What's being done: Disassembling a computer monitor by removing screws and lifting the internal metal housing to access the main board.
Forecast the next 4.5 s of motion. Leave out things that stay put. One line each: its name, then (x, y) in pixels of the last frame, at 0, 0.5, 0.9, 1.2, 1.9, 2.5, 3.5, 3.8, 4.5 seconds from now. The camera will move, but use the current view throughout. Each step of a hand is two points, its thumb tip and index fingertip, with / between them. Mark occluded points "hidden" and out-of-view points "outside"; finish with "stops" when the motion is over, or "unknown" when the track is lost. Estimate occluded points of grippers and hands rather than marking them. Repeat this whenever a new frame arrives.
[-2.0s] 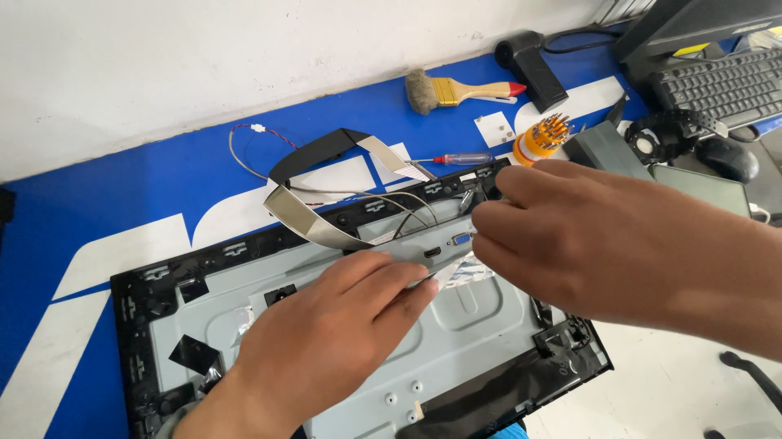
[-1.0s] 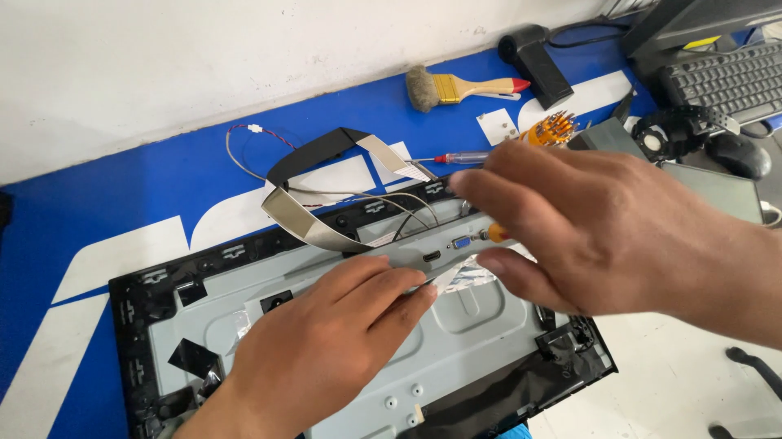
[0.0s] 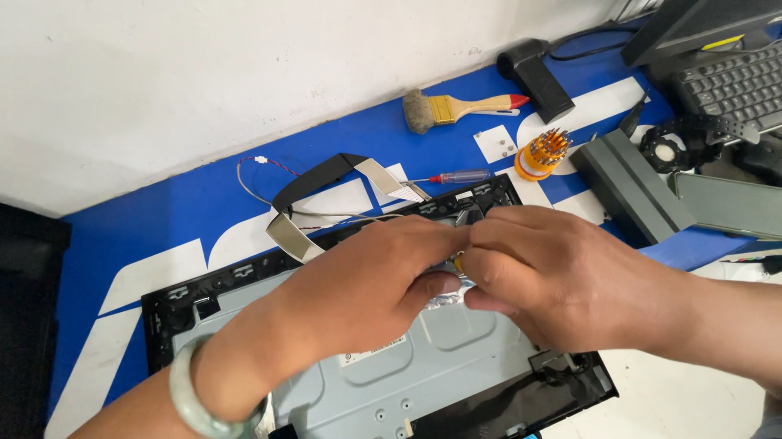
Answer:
red and yellow screwdriver: (459, 262) (482, 251) (475, 238) (469, 228) (474, 257) (461, 270) (474, 265) (462, 271) (459, 267)
gray metal board housing: (397, 287) (396, 295) (390, 304) (385, 306) (388, 300) (282, 316) (282, 320) (281, 323) (412, 281)
left hand: (450, 278)/(477, 269) (470, 261)/(486, 239) (463, 263)/(484, 235) (442, 244)/(460, 250) (454, 255)/(484, 241) (426, 258)/(473, 252) (472, 274)/(473, 262) (478, 287)/(494, 231) (410, 309)/(407, 267)
right hand: (467, 290)/(487, 275) (482, 302)/(486, 231) (518, 247)/(448, 247) (521, 231)/(442, 239) (533, 249)/(468, 237) (466, 290)/(466, 265) (485, 348)/(492, 237) (520, 272)/(467, 266) (542, 258)/(504, 285)

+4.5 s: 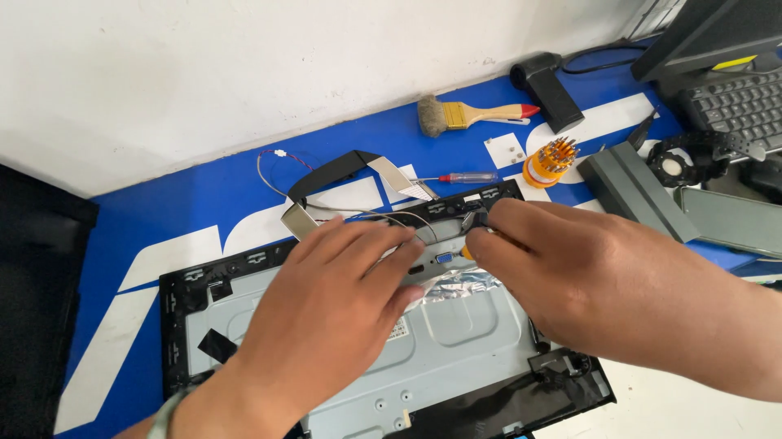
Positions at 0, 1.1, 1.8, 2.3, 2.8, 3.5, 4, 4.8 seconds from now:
red and yellow screwdriver: (467, 254) hidden (485, 262) (482, 254) hidden hidden (523, 307) (493, 288)
gray metal board housing: (422, 266) (398, 280) (397, 279) (399, 278) (398, 280) (401, 290) stops
left hand: (418, 292)/(417, 252) (370, 324)/(363, 303) (372, 323)/(364, 302) (373, 318)/(363, 301) (374, 325)/(364, 303) (379, 337)/(365, 315) (386, 337)/(372, 323) (382, 334)/(373, 314)
right hand: (546, 248)/(509, 272) (506, 247)/(441, 238) (505, 285)/(429, 257) (519, 277)/(460, 262) (516, 261)/(452, 231) (500, 289)/(466, 272) (501, 323)/(482, 276) (518, 355)/(467, 307)

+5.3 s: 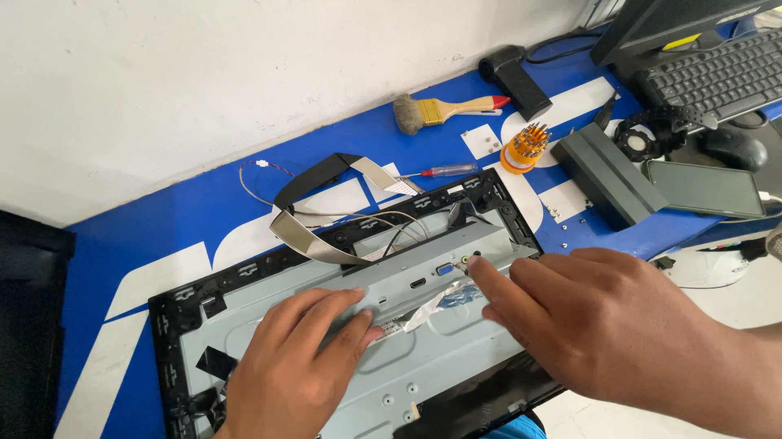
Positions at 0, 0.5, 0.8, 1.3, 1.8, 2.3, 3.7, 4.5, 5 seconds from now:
red and yellow screwdriver: (489, 273) (500, 276) hidden hidden hidden (524, 173) hidden hidden hidden
small silver standoff screw: (456, 264) (456, 265) (459, 264) (466, 237) (475, 208) (483, 178) hidden hidden (468, 127)
left hand: (381, 333)/(362, 317) (378, 329)/(362, 315) (378, 329)/(362, 315) (375, 323)/(359, 314) (378, 323)/(356, 314) (380, 326)/(362, 315) (376, 311)/(354, 301) (374, 313)/(357, 299) (371, 312)/(358, 295)
right hand: (497, 320)/(481, 273) (527, 304)/(485, 283) (524, 293)/(505, 308) (517, 274)/(481, 280) (538, 272)/(524, 289) (531, 182)/(539, 183) (457, 117)/(463, 115) (472, 122)/(471, 125) (472, 133)/(464, 123)

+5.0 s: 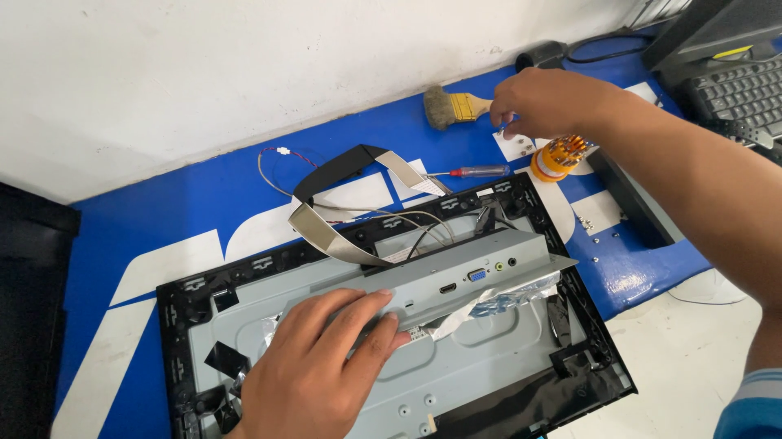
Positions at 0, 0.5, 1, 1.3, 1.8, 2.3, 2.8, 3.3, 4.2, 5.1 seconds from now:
red and yellow screwdriver: hidden hidden (601, 107) (603, 119) (585, 136) (578, 142) stops
gray metal board housing: (422, 288) (422, 291) (425, 291) (427, 290) (426, 291) (424, 289) (423, 291) (424, 297) (435, 308) (418, 275)
opened monitor panel: (386, 334) (386, 334) (386, 334) (386, 334) (386, 334) (386, 334) (386, 334) (386, 334) (406, 347) (399, 346)
left hand: (402, 330)/(390, 311) (403, 335)/(389, 316) (409, 337)/(393, 316) (409, 328)/(389, 320) (409, 330)/(389, 324) (409, 328)/(386, 320) (395, 327)/(390, 319) (414, 341)/(399, 336) (420, 351)/(406, 335) (368, 301)/(355, 310)
right hand: (505, 135)/(496, 124) (530, 77)/(494, 48) (603, 90)/(604, 33) (607, 104)/(611, 58) (575, 136)/(572, 90) (614, 189)/(597, 204) (530, 306)/(533, 262) (543, 276)/(552, 276) (514, 305)/(502, 290) (520, 291)/(530, 263)

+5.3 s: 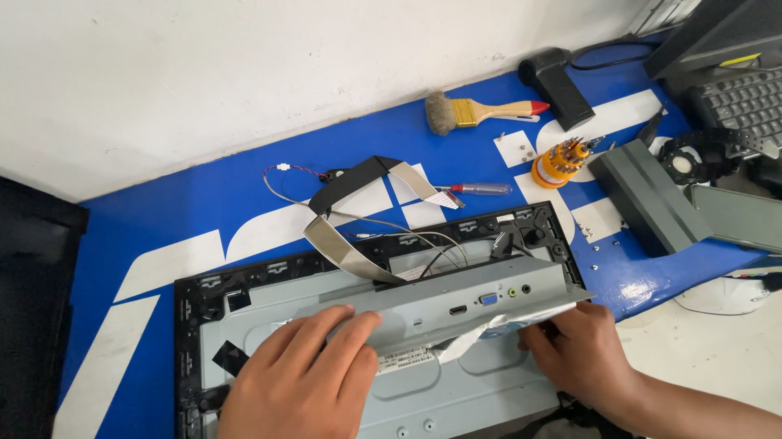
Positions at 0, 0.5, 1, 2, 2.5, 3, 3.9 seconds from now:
gray metal board housing: (424, 311) (425, 312) (424, 306) (424, 356) (413, 346) (404, 358) (409, 352)
left hand: (371, 348)/(360, 362) (383, 351)/(366, 370) (378, 349)/(364, 348) (296, 404)/(316, 355) outside/(287, 428) (309, 430)/(296, 395) (325, 406)/(308, 372)
right hand: (536, 322)/(528, 339) (540, 307)/(553, 332) (536, 307)/(556, 329) (577, 378)/(568, 321) (490, 367)/(471, 293) (490, 378)/(460, 285) (499, 370)/(465, 289)

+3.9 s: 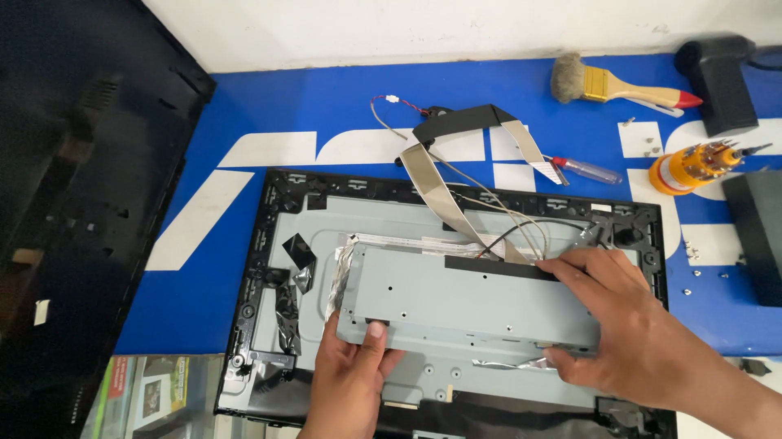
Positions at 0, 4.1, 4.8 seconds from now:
gray metal board housing: (464, 305) (464, 327) (464, 327)
opened monitor panel: (450, 311) (450, 311) (447, 336)
small clear-handled screwdriver with red collar: (578, 168) (752, 217) (720, 199)
right hand: (548, 354)/(541, 266) (755, 242)/(754, 225) (689, 386)/(673, 374)

